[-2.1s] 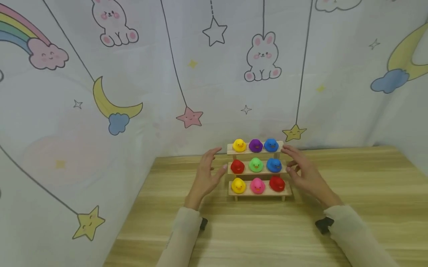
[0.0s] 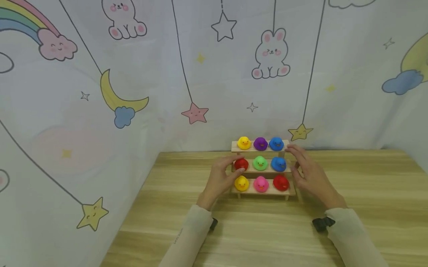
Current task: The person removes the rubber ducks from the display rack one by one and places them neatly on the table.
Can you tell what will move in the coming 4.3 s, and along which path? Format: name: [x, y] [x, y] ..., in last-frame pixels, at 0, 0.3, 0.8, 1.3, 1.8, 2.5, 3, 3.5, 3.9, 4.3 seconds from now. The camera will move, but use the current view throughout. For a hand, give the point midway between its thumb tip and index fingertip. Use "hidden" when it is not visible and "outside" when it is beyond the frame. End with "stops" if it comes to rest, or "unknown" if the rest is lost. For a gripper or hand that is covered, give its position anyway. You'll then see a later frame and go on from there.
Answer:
red rubber duck: [241, 164] [241, 163] [227, 157] [209, 152] [201, 159] [196, 169] stops
left hand: [240, 162] [238, 161] [224, 156] [206, 151] [198, 158] [192, 168] [195, 163] [203, 156] [225, 153] [249, 158]

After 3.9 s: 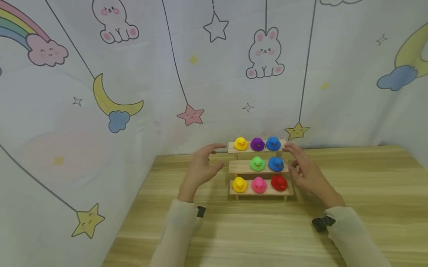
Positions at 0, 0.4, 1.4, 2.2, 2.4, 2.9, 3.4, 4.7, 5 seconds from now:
green rubber duck: [257, 164] [257, 164] [248, 162] [213, 159] [210, 162] [207, 167] stops
left hand: [221, 154] [246, 159] [244, 160] [211, 160] [207, 162] [204, 166] [211, 161] [272, 161] [277, 162]

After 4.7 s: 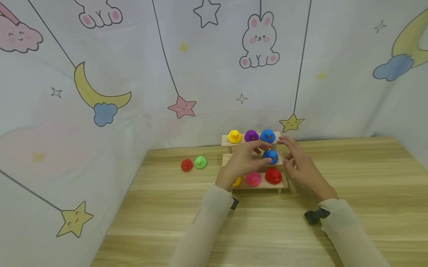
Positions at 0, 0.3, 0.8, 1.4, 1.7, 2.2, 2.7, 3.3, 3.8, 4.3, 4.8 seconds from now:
blue rubber duck: [271, 156] [270, 157] [269, 155] [229, 147] [214, 147] [213, 156] stops
yellow rubber duck: [235, 136] [235, 136] [235, 136] [235, 136] [235, 136] [235, 136] [235, 136] [235, 136] [235, 137] [226, 135] [203, 140]
left hand: [267, 154] [271, 155] [270, 154] [229, 147] [213, 147] [211, 156] [213, 156] [229, 134] [233, 135] [223, 134] [201, 140]

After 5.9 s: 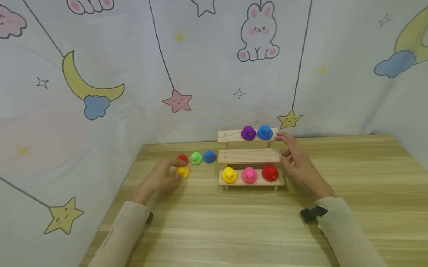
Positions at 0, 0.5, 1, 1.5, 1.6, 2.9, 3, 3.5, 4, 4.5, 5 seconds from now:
purple rubber duck: [249, 133] [249, 133] [249, 133] [249, 132] [249, 132] [197, 167] [196, 170] [196, 172] stops
left hand: [181, 170] [207, 148] [232, 135] [245, 131] [248, 131] [195, 166] [194, 168] [196, 168] [220, 143] [253, 132] [266, 131]

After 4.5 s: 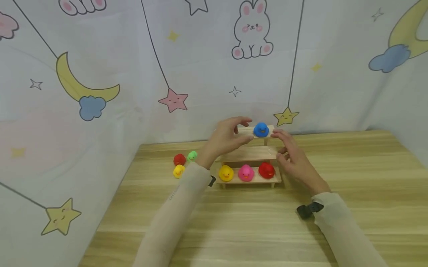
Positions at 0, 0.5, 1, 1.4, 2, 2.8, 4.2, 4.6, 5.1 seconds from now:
blue rubber duck: [261, 130] [261, 130] [246, 131] [213, 139] [206, 167] stops
left hand: [248, 130] [261, 129] [244, 130] [211, 138] [203, 165] [209, 162] [225, 173] [223, 172] [217, 171]

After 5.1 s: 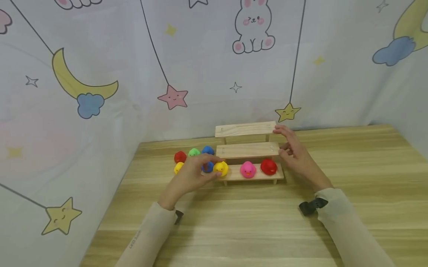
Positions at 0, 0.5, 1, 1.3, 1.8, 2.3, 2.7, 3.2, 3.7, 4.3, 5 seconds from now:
yellow rubber duck: [221, 169] [216, 168] [210, 167] [208, 168] [205, 169] [201, 170] [200, 171] [198, 173] [196, 174] [194, 176] [190, 179]
left hand: [218, 168] [212, 167] [206, 168] [204, 168] [202, 170] [198, 169] [197, 171] [195, 172] [193, 173] [190, 176] [187, 178]

